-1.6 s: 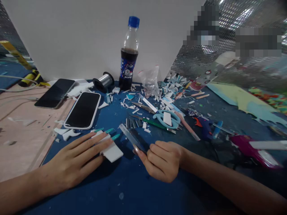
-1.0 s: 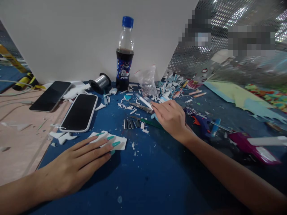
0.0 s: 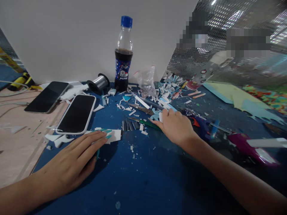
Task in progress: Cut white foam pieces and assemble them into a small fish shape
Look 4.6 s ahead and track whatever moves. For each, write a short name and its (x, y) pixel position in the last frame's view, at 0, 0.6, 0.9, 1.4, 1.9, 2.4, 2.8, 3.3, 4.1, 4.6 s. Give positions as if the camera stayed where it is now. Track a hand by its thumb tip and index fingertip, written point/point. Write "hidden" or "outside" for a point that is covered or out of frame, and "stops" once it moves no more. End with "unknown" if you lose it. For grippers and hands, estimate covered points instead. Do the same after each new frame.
white rectangular foam strip: (107, 135) (106, 136) (105, 149) (109, 122) (112, 96) stops
small white foam piece with dark fin template: (161, 118) (162, 112) (160, 116) (159, 127) (143, 156) (122, 153) (113, 161) (114, 158) (103, 131) (97, 128)
left hand: (94, 154)/(108, 140) (101, 154)/(105, 127) (97, 158)/(103, 133) (140, 120)/(140, 93) (132, 148)/(140, 132) (108, 154)/(126, 152) (110, 164)/(125, 155) (110, 163)/(125, 155) (108, 138)/(110, 122) (107, 136)/(108, 120)
right hand: (152, 119)/(163, 115) (161, 98)/(159, 116) (156, 104)/(153, 117) (152, 110)/(147, 123) (144, 142)/(133, 142) (159, 107)/(158, 107) (156, 112)/(155, 109) (151, 127)/(150, 120) (155, 106)/(157, 103) (145, 98)/(148, 99)

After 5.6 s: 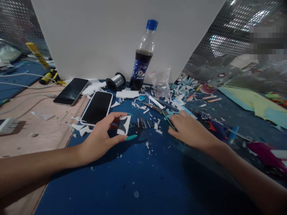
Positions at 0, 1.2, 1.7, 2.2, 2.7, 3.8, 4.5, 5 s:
small white foam piece with dark fin template: (123, 125) (135, 128) (132, 124) (131, 126) (131, 125) (133, 128) (132, 129) (132, 124)
green craft knife: (169, 121) (152, 113) (160, 124) (146, 126) (145, 133) (145, 135) (143, 137) (143, 131)
left hand: (127, 133)/(127, 116) (133, 129)/(134, 122) (132, 131)/(137, 114) (134, 137)/(138, 117) (133, 134)/(138, 119) (130, 135)/(140, 123) (131, 135)/(141, 127) (135, 137)/(135, 110)
right hand: (169, 125)/(176, 129) (139, 125)/(151, 125) (152, 126)/(154, 134) (149, 127)/(147, 123) (150, 127)/(149, 130) (151, 126)/(149, 133) (149, 127)/(147, 133) (148, 126)/(146, 129)

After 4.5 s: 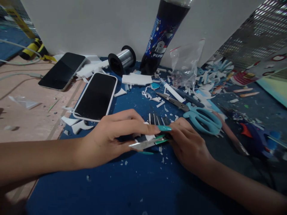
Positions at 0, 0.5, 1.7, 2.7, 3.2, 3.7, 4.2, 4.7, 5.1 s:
small white foam piece with dark fin template: (144, 134) (145, 126) (143, 132) (144, 137) (144, 139) (146, 132) (145, 134) (144, 133) (143, 136)
green craft knife: (157, 141) (156, 133) (159, 139) (157, 140) (156, 141) (158, 136) (157, 138) stops
left hand: (141, 140)/(161, 136) (148, 146)/(151, 105) (142, 138)/(149, 131) (142, 139)/(150, 134) (141, 140)/(150, 136) (147, 149)/(150, 129) (144, 143)/(152, 130) (145, 142)/(151, 131) (147, 145)/(154, 135)
right hand: (168, 130)/(163, 138) (167, 128)/(162, 131) (166, 130)/(165, 135) (165, 131)/(162, 136) (164, 132)/(162, 135) stops

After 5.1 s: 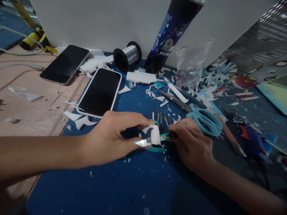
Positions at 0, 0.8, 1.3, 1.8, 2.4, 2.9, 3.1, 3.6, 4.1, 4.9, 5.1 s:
small white foam piece with dark fin template: (150, 135) (150, 139) (150, 141) (151, 138) (150, 136) (150, 138) (150, 139) (151, 140) stops
left hand: (153, 144)/(162, 134) (151, 145)/(157, 137) (151, 147)/(157, 138) (151, 143)/(157, 136) (145, 139)/(155, 134) (147, 143)/(152, 137) (148, 144)/(150, 139) (149, 148)/(151, 138) (150, 148)/(154, 137) (152, 145)/(159, 138) (151, 145)/(159, 139)

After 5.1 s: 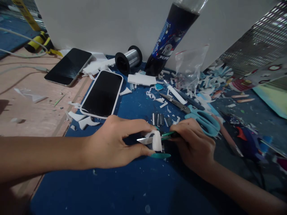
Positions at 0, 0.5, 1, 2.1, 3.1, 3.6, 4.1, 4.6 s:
small white foam piece with dark fin template: (153, 140) (153, 142) (151, 147) (153, 131) (152, 128) (152, 128) (153, 128) (153, 133)
green craft knife: (163, 137) (162, 137) (178, 134) (175, 122) (168, 127) (168, 127) (168, 127) (169, 131)
left hand: (152, 144)/(159, 138) (153, 147)/(157, 137) (153, 152)/(154, 148) (152, 136)/(156, 122) (152, 133)/(158, 120) (153, 133)/(158, 121) (155, 132)/(159, 122) (158, 139)/(160, 129)
right hand: (171, 132)/(168, 133) (171, 132)/(168, 134) (173, 130)/(171, 133) (179, 133)/(172, 140) (174, 135)/(170, 141) (174, 135)/(169, 140) (175, 135)/(170, 141) (176, 136)/(171, 143)

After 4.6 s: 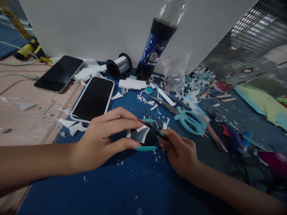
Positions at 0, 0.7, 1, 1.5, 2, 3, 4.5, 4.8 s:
small white foam piece with dark fin template: (139, 134) (140, 138) (140, 127) (139, 124) (138, 129) (137, 128) stops
green craft knife: (157, 132) (156, 135) (156, 131) (151, 136) (151, 142) (151, 140) (150, 138) (149, 139)
left hand: (143, 139)/(146, 130) (142, 143)/(148, 135) (140, 136)/(147, 110) (141, 139)/(145, 114) (140, 139)/(153, 117) (138, 137)/(146, 113) (138, 137)/(150, 117) (139, 137)/(153, 116)
right hand: (163, 136)/(158, 143) (162, 137)/(155, 141) (162, 136)/(157, 137) (162, 135)/(156, 134) (161, 134)/(155, 135) (161, 134)/(156, 135) (158, 134)/(151, 131) (158, 134)/(151, 131)

